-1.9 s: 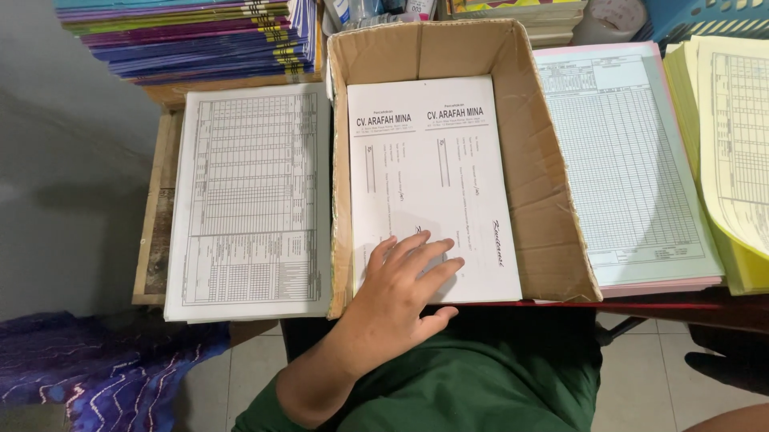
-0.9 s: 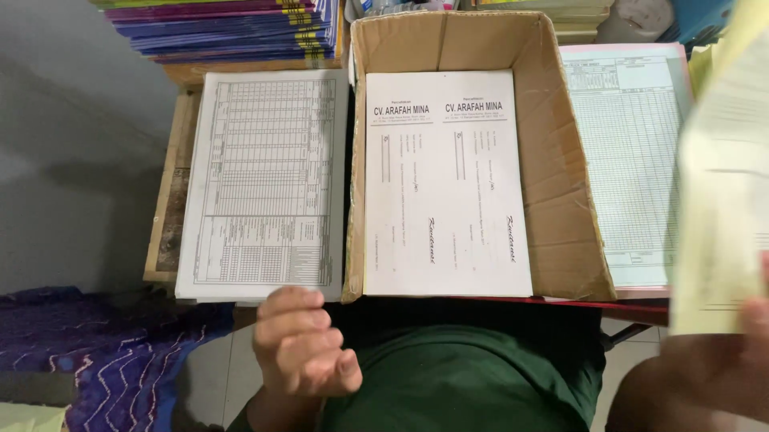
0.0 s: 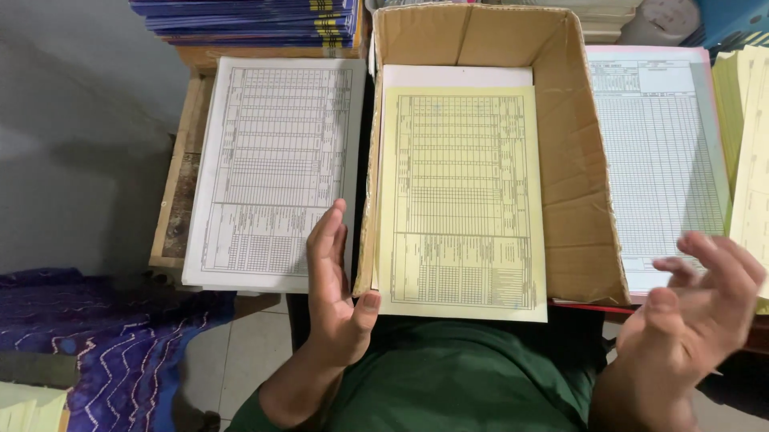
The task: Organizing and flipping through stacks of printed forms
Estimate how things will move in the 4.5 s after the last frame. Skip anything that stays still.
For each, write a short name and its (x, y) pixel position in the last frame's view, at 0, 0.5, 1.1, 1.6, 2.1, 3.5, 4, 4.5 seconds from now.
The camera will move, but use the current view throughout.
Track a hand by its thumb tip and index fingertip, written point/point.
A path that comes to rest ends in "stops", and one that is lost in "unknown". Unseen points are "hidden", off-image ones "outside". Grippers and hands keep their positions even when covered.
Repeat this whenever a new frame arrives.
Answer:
yellow printed table form: (461, 202) (461, 202) (459, 209) (454, 186) (461, 192) (461, 192) (461, 192) hidden
pale blue grid form: (662, 168) (662, 168) (662, 168) (662, 168) (662, 168) (697, 185) (460, 175) (446, 180)
white printed table form: (278, 172) (278, 172) (278, 172) (278, 172) (278, 172) (295, 171) (280, 161) (248, 148)
left hand: (371, 294)/(333, 216) (378, 336)/(364, 211) (476, 329)/(485, 324) (457, 307)/(471, 282) (467, 328)/(470, 295) (311, 289)/(318, 270) (261, 252)/(260, 245) (224, 280)/(219, 277)
right hand: (665, 291)/(695, 254) (618, 307)/(597, 223) (694, 297)/(722, 230) (658, 308)/(657, 269) (630, 312)/(633, 274) (721, 296)/(725, 280) (475, 299)/(451, 267) (437, 305)/(419, 286)

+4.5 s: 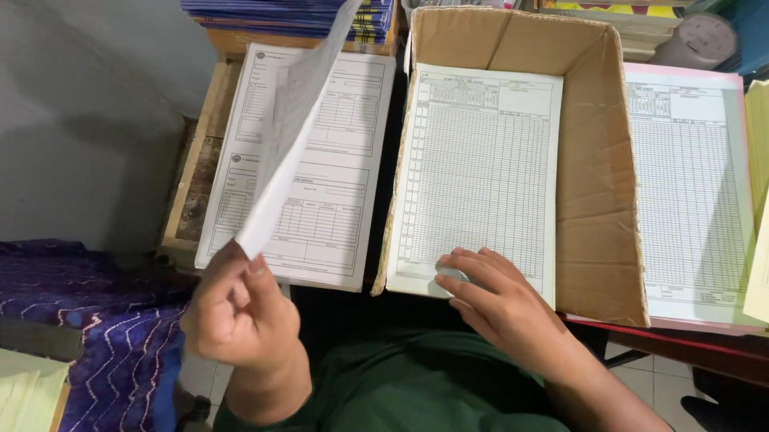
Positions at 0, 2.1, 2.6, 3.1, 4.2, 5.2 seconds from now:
white printed table form: (294, 130) (487, 190) (488, 191) (488, 191) (488, 191) hidden
yellow form with emblem: (759, 264) hidden hidden hidden (489, 199) (481, 192)
left hand: (255, 261)/(249, 257) (484, 320)/(502, 268) (415, 431)/(446, 421) (302, 245)/(309, 233) (315, 243)/(315, 224) (312, 244)/(310, 232)

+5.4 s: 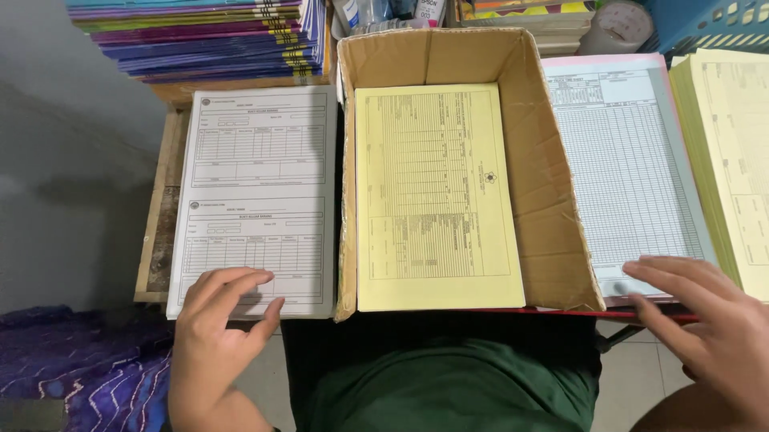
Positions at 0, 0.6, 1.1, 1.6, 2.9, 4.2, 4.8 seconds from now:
pale blue grid form: (634, 176) (639, 174) (633, 174) (625, 164) (419, 203) hidden hidden
white double receipt form: (256, 199) (256, 197) (254, 198) (252, 198) (256, 182) (436, 197) (432, 196)
left hand: (278, 296)/(272, 278) (266, 316)/(277, 291) (263, 320)/(265, 299) (263, 302)/(257, 295) (226, 274)/(221, 260) (475, 313)/(490, 274) (468, 328)/(473, 263)
right hand: (637, 301)/(630, 269) (666, 286)/(657, 266) (660, 289)/(635, 272) (695, 278)/(680, 240) (427, 325)/(410, 287) (691, 348)/(669, 331) (720, 320)/(698, 295)

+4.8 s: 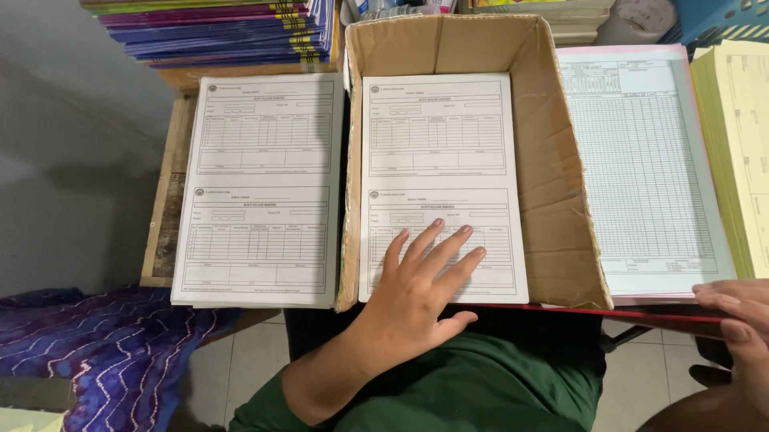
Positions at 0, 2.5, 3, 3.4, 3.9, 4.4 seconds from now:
yellow form with emblem: (749, 156) hidden hidden hidden (459, 158) (430, 181)
left hand: (475, 321)/(481, 255) (448, 306)/(457, 271) (438, 300)/(451, 271) (465, 365)/(476, 341) (311, 323)/(305, 294) (290, 306)/(274, 267)

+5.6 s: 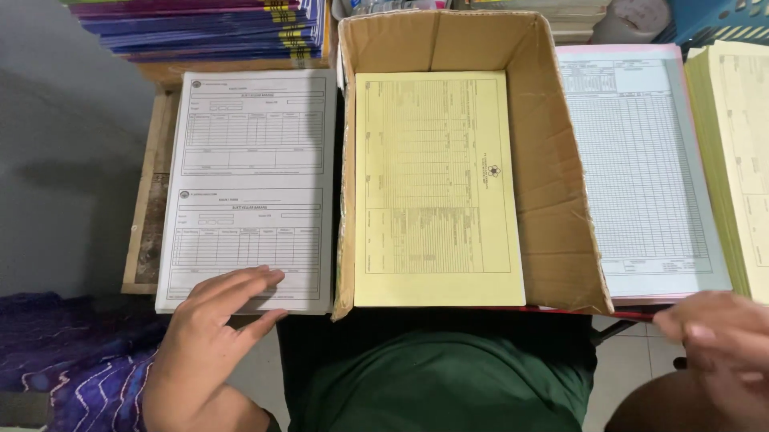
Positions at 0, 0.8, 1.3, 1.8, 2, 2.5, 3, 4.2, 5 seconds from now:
pale blue grid form: (643, 172) (639, 165) (645, 172) (667, 167) (577, 195) (446, 186) (438, 186) hidden hidden
white double receipt form: (249, 190) (249, 190) (246, 187) (250, 186) (255, 181) (250, 163) (255, 158) (443, 199) (433, 193)
left hand: (283, 317)/(280, 277) (278, 330)/(272, 279) (251, 310)/(261, 283) (254, 302)/(248, 279) (253, 301)/(240, 274) (202, 264)/(198, 261) (259, 314)/(258, 302) (495, 326)/(508, 309) (459, 366)/(468, 347)
right hand: (696, 354)/(679, 328) (663, 310)/(652, 269) (657, 295)/(632, 259) (714, 272)/(725, 268) (638, 303)/(643, 291) (462, 299)/(437, 268) (439, 307)/(424, 281) (637, 349)/(623, 327) (675, 318)/(685, 290)

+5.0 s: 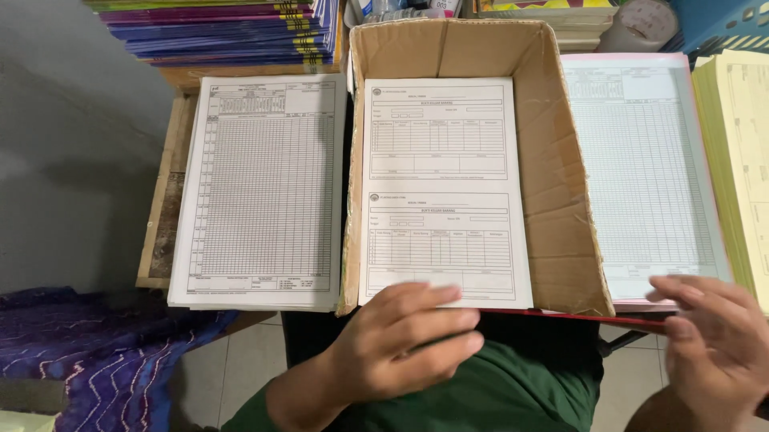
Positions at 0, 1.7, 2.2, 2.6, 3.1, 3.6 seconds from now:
yellow form with emblem: (749, 162) hidden hidden (667, 166) (481, 179) (440, 199)
left hand: (462, 356)/(470, 338) (385, 428)/(407, 407) (281, 277)/(268, 258) (292, 279)/(282, 248) stops

